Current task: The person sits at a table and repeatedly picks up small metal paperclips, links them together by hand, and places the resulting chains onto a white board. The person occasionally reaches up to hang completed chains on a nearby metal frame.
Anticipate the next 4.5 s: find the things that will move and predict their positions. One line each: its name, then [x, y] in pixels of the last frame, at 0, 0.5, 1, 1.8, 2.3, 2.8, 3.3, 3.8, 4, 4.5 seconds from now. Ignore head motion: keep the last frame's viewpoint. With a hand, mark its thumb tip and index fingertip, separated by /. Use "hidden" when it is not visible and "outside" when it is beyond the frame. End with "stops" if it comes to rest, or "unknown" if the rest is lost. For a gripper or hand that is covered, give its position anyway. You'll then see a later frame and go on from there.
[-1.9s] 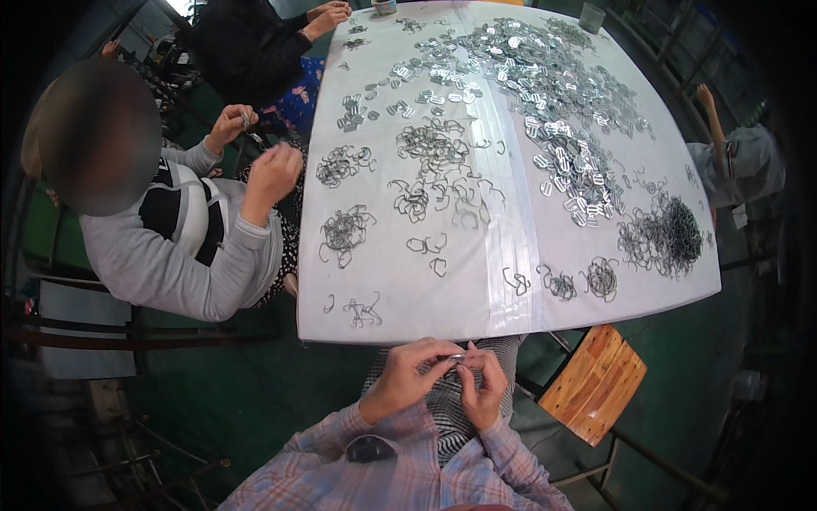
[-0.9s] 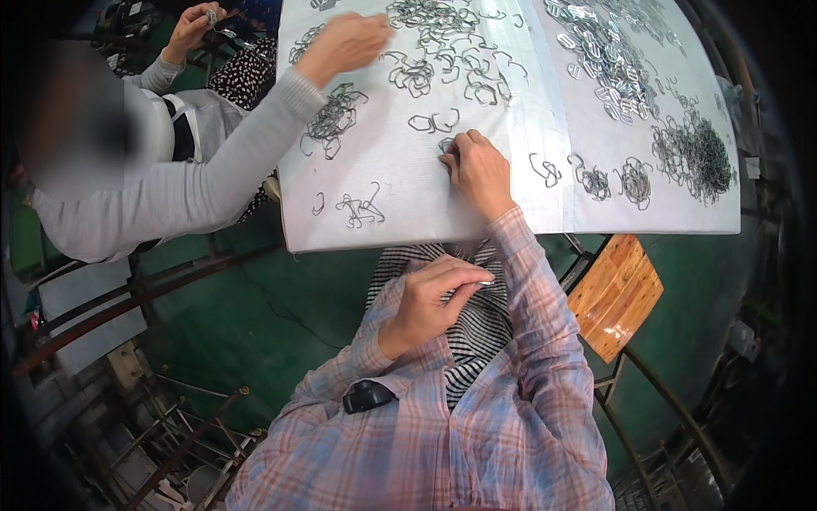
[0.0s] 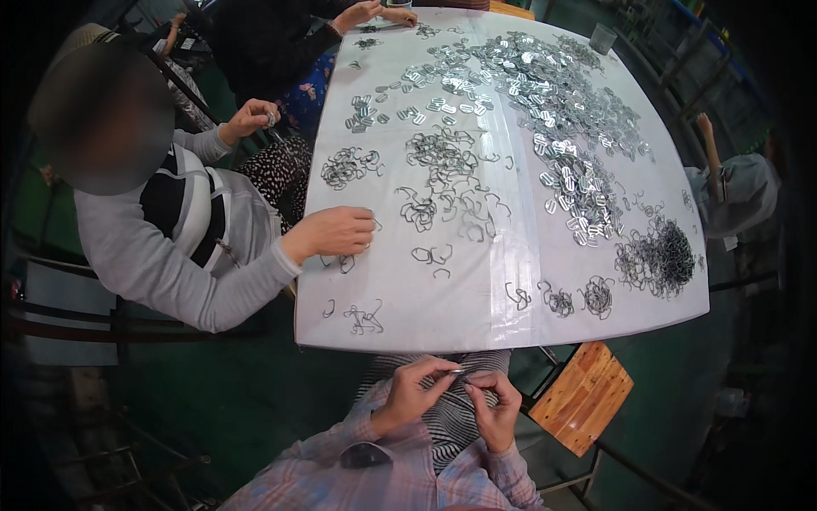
flat slotted metal buckle: hidden hidden hidden hidden [539, 207] [466, 333] [458, 360] hidden hidden hidden
left hand: [450, 378]/[455, 365] [448, 376]/[454, 363] [443, 381]/[446, 352] [503, 263]/[513, 256] [532, 219]/[534, 212] [461, 337]/[465, 325] [455, 368]/[462, 356] [454, 377]/[462, 368] [455, 380]/[463, 371] [452, 382]/[463, 374]
right hand: [468, 387]/[472, 383] [461, 380]/[468, 378] [453, 384]/[460, 385] [447, 385]/[453, 383] [447, 379]/[453, 375] [460, 373]/[467, 372] [462, 375]/[468, 374] [461, 377]/[466, 376] [460, 381]/[466, 378] [503, 318]/[503, 314]

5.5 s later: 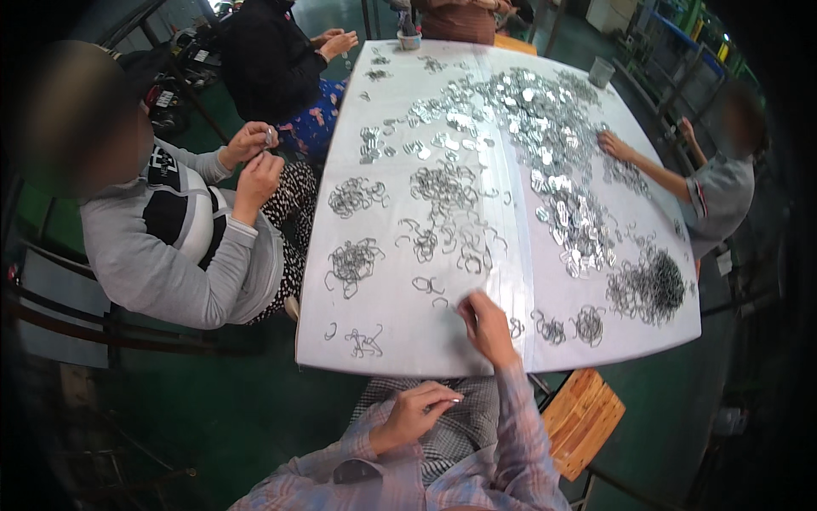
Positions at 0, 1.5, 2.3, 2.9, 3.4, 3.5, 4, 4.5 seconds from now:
chain of metal hooks and buckles: [456, 401] [444, 400] [451, 393] [456, 393] [458, 393] [460, 390] stops
flat slotted metal buckle: hidden hidden [554, 276] [529, 319] [454, 366] [459, 371] hidden hidden
left hand: [451, 403]/[460, 394] [490, 303]/[501, 298] [546, 289]/[552, 278] [524, 322]/[526, 316] [450, 370]/[452, 359] [452, 374]/[455, 365] [456, 391]/[459, 379] [452, 385]/[457, 375]
right hand: [466, 313]/[467, 310] [444, 409]/[451, 405] [451, 403]/[459, 400] [458, 400]/[465, 398] [463, 397]/[469, 394] stops

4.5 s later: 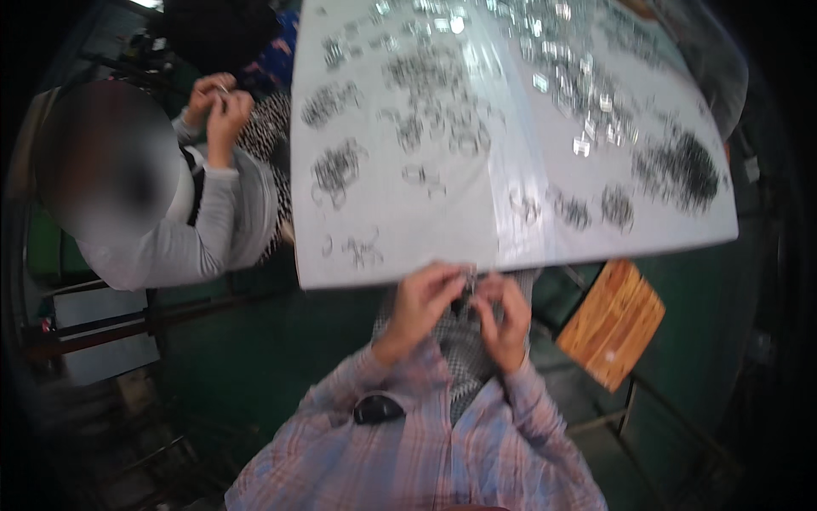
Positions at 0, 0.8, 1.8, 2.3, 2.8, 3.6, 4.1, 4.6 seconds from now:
chain of metal hooks and buckles: [470, 284] [469, 298] [470, 309] [471, 316] [466, 300] [464, 299] [466, 294] [466, 292]
left hand: [460, 284]/[465, 272] [460, 303]/[468, 292] [463, 314]/[467, 305] [463, 319]/[469, 310] [458, 307]/[465, 297] [453, 305]/[447, 282] [451, 298]/[449, 279] [477, 212]/[487, 200]
right hand: [477, 298]/[481, 296] [477, 222]/[478, 214] [441, 183]/[446, 179] [478, 162]/[476, 158] [495, 198]/[483, 188] [467, 313]/[475, 308] [465, 306]/[477, 301] [459, 310]/[471, 308]

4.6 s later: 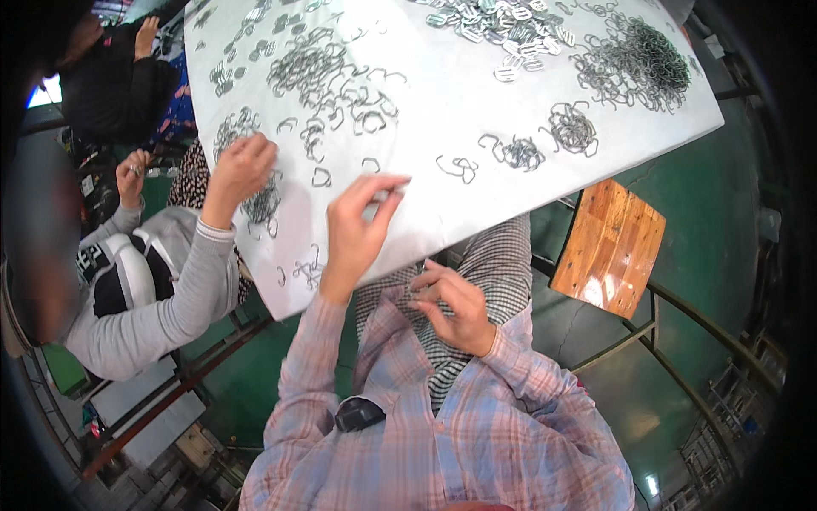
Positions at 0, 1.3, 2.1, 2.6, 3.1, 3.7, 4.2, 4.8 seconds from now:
chain of metal hooks and buckles: [417, 284] [395, 304] [405, 301] [411, 291] [425, 283] [420, 298] [431, 287] [442, 311]
curved wire hook: hidden hidden hidden [420, 275] [432, 287] hidden hidden hidden
left hand: [401, 195]/[408, 178] [392, 311]/[399, 292] [399, 306]/[400, 294] [407, 299]/[406, 285] [418, 293]/[409, 266] [419, 294]/[407, 274] [427, 291]/[417, 283] [389, 271]/[384, 256]
right hand: [416, 304]/[426, 299] [408, 308]/[411, 304] [325, 160]/[331, 150] [421, 270]/[428, 264] [433, 293]/[446, 285] [424, 297]/[436, 289] [442, 274]/[440, 273] [516, 302]/[517, 301]

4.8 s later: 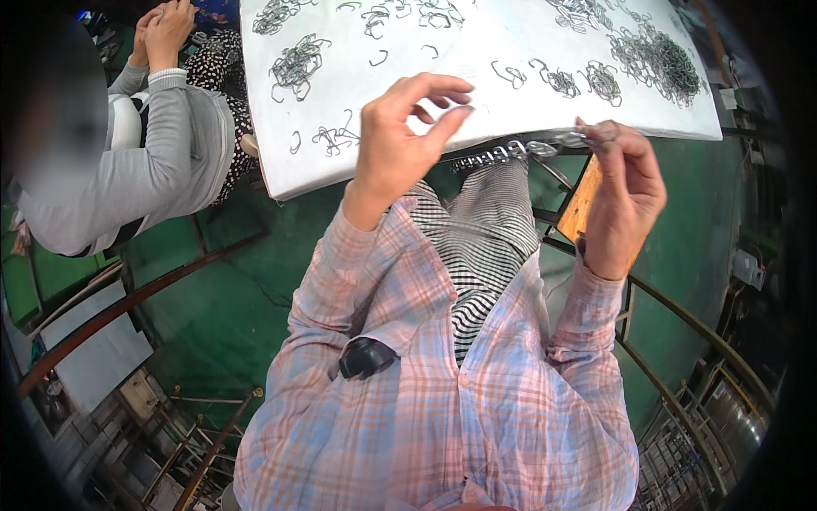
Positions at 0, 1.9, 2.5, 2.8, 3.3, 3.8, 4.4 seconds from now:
chain of metal hooks and buckles: [523, 149] [493, 162] [483, 175] [493, 178] [500, 186] [498, 187] [491, 182]
left hand: [464, 111]/[467, 91] [482, 167]/[483, 148] [470, 185]/[473, 170] [477, 185]/[484, 170] [488, 191]/[492, 176] [487, 193]/[495, 178] [480, 188]/[486, 172]
right hand: [600, 142]/[603, 138] [492, 178]/[498, 174] [496, 173]/[497, 152] [475, 38]/[469, 31] [457, 29]/[438, 18] [436, 24]/[431, 19] [449, 26]/[451, 25]

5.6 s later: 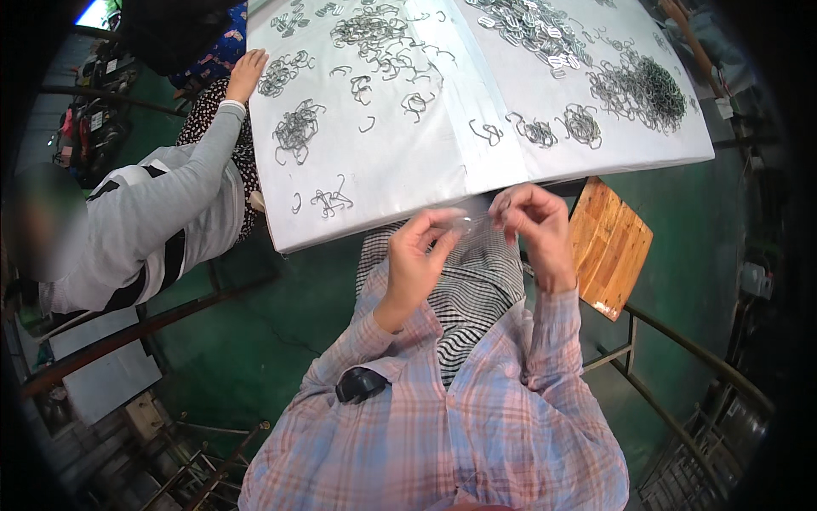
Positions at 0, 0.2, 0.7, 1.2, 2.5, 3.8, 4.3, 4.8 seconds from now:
chain of metal hooks and buckles: [465, 220] [472, 216] [483, 209] [499, 200] [677, 416] outside hidden hidden
left hand: [459, 232]/[457, 213] [462, 229]/[452, 198] [472, 216]/[466, 188] [485, 206]/[483, 175] [499, 186]/[537, 176] [486, 164]/[525, 156] [488, 167]/[525, 158] [447, 204]/[474, 192]
right hand: [498, 207]/[499, 204] [482, 228]/[485, 224] [489, 205]/[495, 201] [509, 188]/[513, 188] unknown

